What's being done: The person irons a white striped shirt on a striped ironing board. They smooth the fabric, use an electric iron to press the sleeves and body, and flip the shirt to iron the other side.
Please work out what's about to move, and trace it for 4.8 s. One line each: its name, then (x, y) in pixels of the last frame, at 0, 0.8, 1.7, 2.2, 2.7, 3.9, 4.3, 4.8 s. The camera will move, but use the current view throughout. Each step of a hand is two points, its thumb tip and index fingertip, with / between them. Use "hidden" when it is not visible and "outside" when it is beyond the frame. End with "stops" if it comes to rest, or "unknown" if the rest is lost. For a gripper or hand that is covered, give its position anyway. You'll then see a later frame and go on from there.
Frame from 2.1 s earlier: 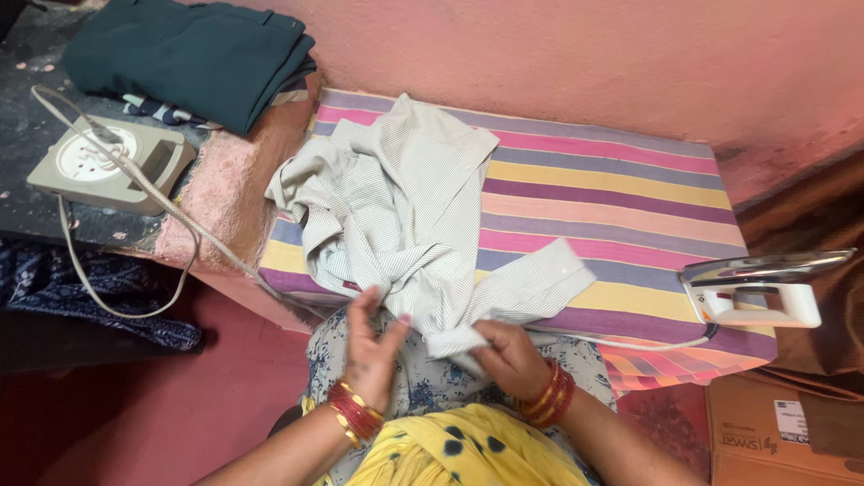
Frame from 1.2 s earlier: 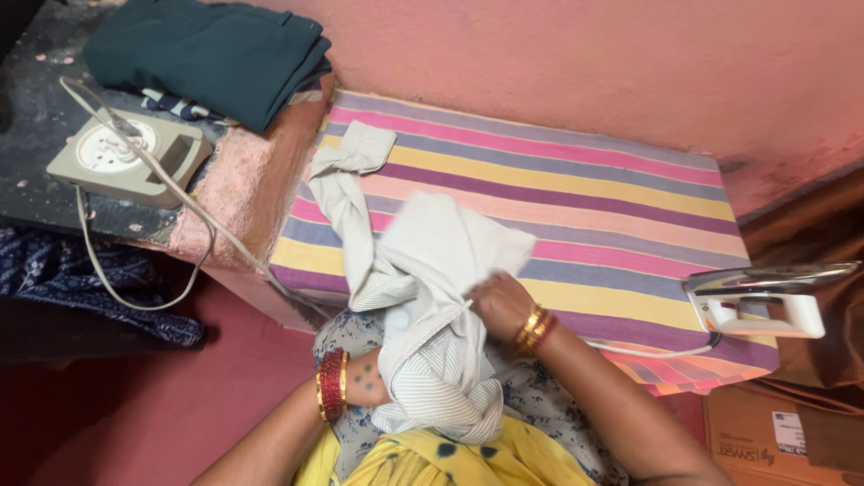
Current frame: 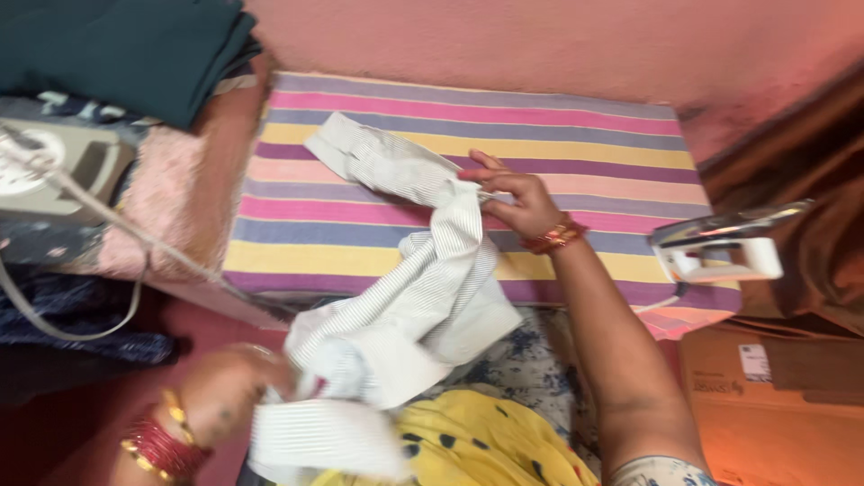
white striped shirt: (398, 311) (433, 329) (366, 361) (368, 325) (359, 343) (347, 256) (353, 255) (364, 250)
left hand: (272, 396)/(287, 394) (383, 367)/(369, 371) (232, 405)/(239, 378) (209, 281)/(212, 270) (191, 347)/(193, 334) (264, 168)/(258, 167) (293, 167)/(291, 168) (354, 182)/(349, 155)
right hand: (484, 208)/(477, 202) (534, 354)/(528, 336) (517, 367)/(507, 356) (633, 316)/(647, 305) (580, 312)/(602, 302) (626, 181)/(628, 182) (613, 145)/(619, 147) (568, 188)/(570, 162)

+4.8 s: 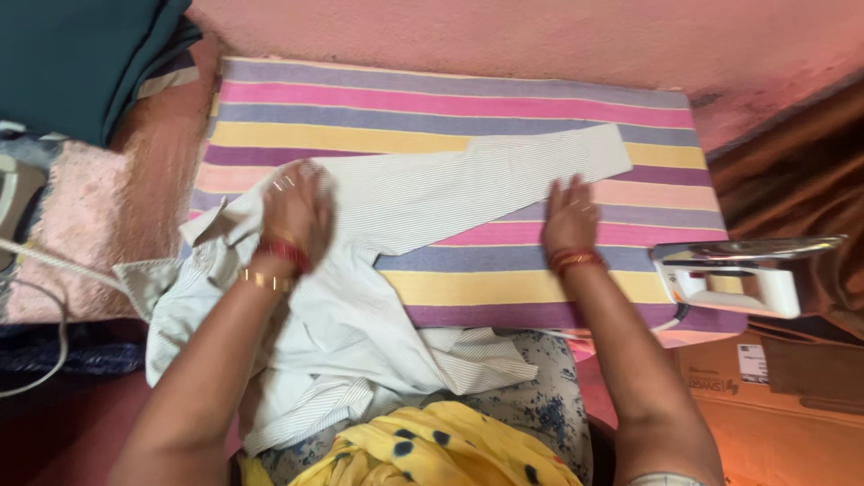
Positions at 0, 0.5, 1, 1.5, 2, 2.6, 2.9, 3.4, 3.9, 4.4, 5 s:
white striped shirt: (337, 277) (320, 254) (329, 239) (324, 250) (314, 261) (326, 270) (319, 271) (313, 276) (322, 251) (336, 244) (324, 255)
white and chrome electric iron: (736, 274) (736, 274) (736, 274) (736, 274) (736, 274) (736, 274) (736, 274) (736, 274) (736, 274) (736, 274) (645, 232)
left hand: (324, 204)/(317, 174) (370, 289)/(368, 247) (371, 300)/(375, 261) (368, 308)/(371, 283) (363, 305)/(360, 279) (350, 202)/(313, 167) (336, 201)/(296, 167) (371, 291)/(368, 282) (374, 282)/(364, 278) (377, 282)/(366, 277) (364, 297)/(370, 271)
right hand: (558, 202)/(561, 173) (503, 201)/(516, 180) (583, 173)/(584, 173) (598, 187)/(608, 182) (485, 183)/(511, 156) (484, 180)/(509, 155) (482, 182)/(509, 157) (486, 183)/(513, 159) (491, 227)/(512, 190) (699, 292)/(727, 301) (635, 224)/(654, 211)

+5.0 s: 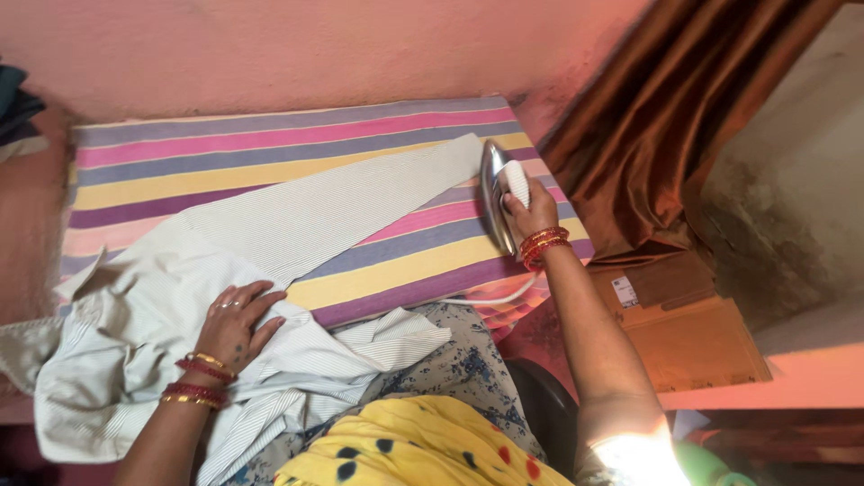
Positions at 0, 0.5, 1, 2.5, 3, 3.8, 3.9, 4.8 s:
white striped shirt: (229, 290) (227, 312) (222, 315) (212, 328) (212, 310) (202, 316) stops
white and chrome electric iron: (505, 196) (363, 220) (336, 221) (339, 283) (284, 230) (258, 245) (252, 244) (241, 245)
left hand: (280, 321)/(281, 294) (278, 324)/(275, 296) (278, 323)/(277, 298) (280, 305)/(224, 248) (280, 308)/(281, 296) (269, 318)/(269, 311) stops
right hand: (506, 197)/(518, 183) (365, 199)/(374, 189) (342, 204)/(350, 189) (374, 235)/(365, 252) (289, 210)/(301, 201) (262, 227)/(272, 215) (256, 228)/(260, 213) (244, 227)/(244, 202)

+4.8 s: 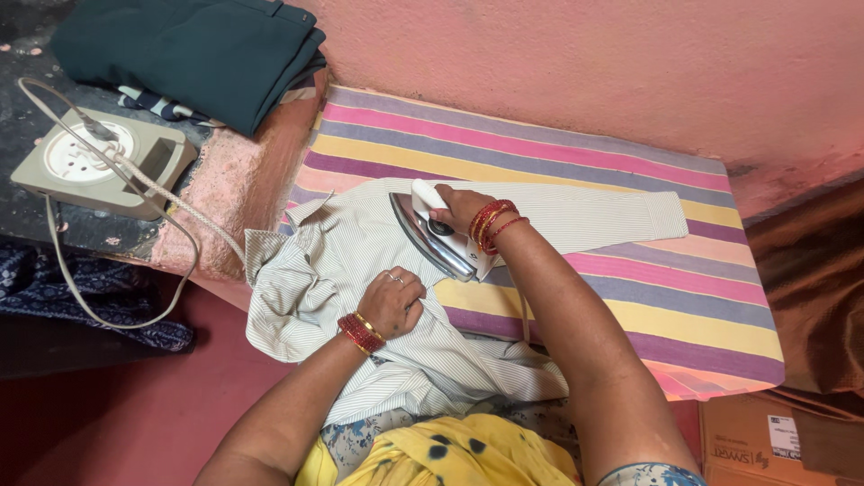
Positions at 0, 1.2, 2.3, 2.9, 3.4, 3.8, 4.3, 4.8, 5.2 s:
white striped shirt: (371, 270) (376, 269) (376, 265) (379, 267) (379, 270) (377, 272) (381, 266) (387, 262) (389, 265)
white and chrome electric iron: (435, 232) (427, 213) (439, 212) (464, 215) (483, 222) (493, 227) (518, 227) (529, 228) (566, 232)
right hand: (430, 213)/(436, 191) (419, 190)/(433, 179) (435, 190)/(452, 184) (460, 188)/(478, 186) (480, 199)/(498, 197) (490, 203)/(510, 200) (518, 202)/(536, 205) (533, 202)/(547, 204) (570, 207)/(589, 210)

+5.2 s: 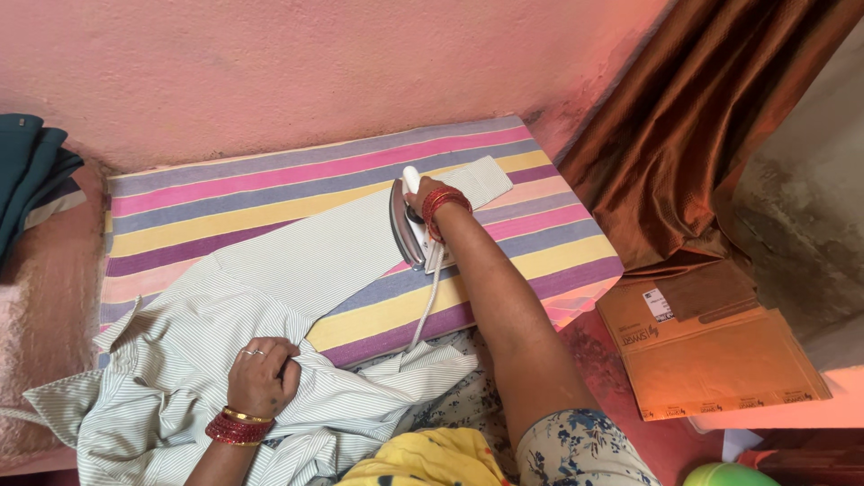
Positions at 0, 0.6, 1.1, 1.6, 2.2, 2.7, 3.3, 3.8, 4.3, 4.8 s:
white and chrome electric iron: (414, 220) (435, 212) (443, 214) (465, 231) (468, 208) (465, 199) (489, 226) (525, 206) (489, 201) (488, 187)
right hand: (406, 197)/(424, 192) (430, 188)/(447, 184) (436, 189)/(453, 183) (463, 207)/(479, 204) (466, 181)/(483, 185) (464, 172)/(481, 176) (488, 202)/(509, 202) (525, 178)/(537, 184) (489, 175)/(505, 179) (489, 159)/(507, 162)

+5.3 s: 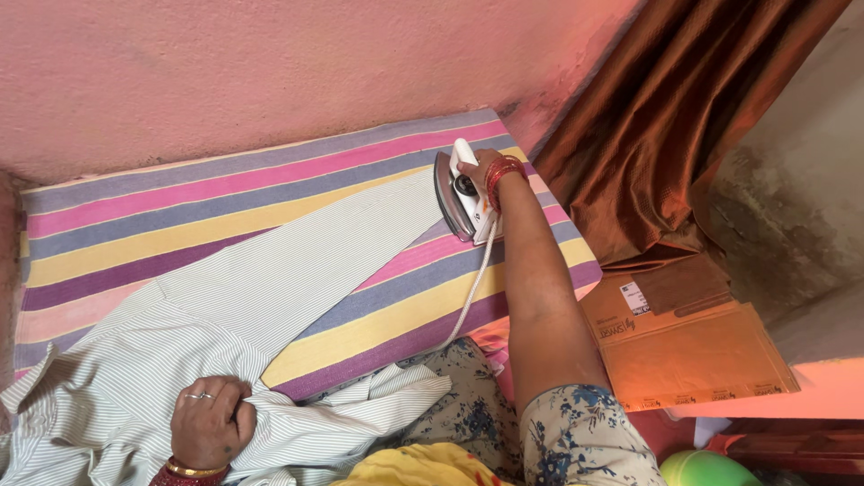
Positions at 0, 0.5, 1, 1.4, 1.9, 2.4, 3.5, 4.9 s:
white striped shirt: (197, 369) (198, 371) (193, 370) (191, 374) (190, 379) (176, 391) (165, 398) (153, 401)
white and chrome electric iron: (460, 193) (458, 196) (465, 216) (454, 204) (428, 208) (388, 228) (295, 288) (220, 312)
left hand: (242, 398)/(243, 393) (242, 400)/(244, 393) (240, 400)/(240, 393) (238, 403)/(239, 399) (233, 404)/(234, 401) (222, 412)/(226, 408) (217, 414)/(221, 405) (198, 392)/(190, 366)
right hand: (457, 167)/(472, 162) (459, 167)/(478, 170) (466, 187)/(484, 195) (450, 176)/(465, 169) (425, 182)/(433, 176) (377, 202)/(387, 192) (276, 270)/(281, 247) (192, 298)/(201, 270)

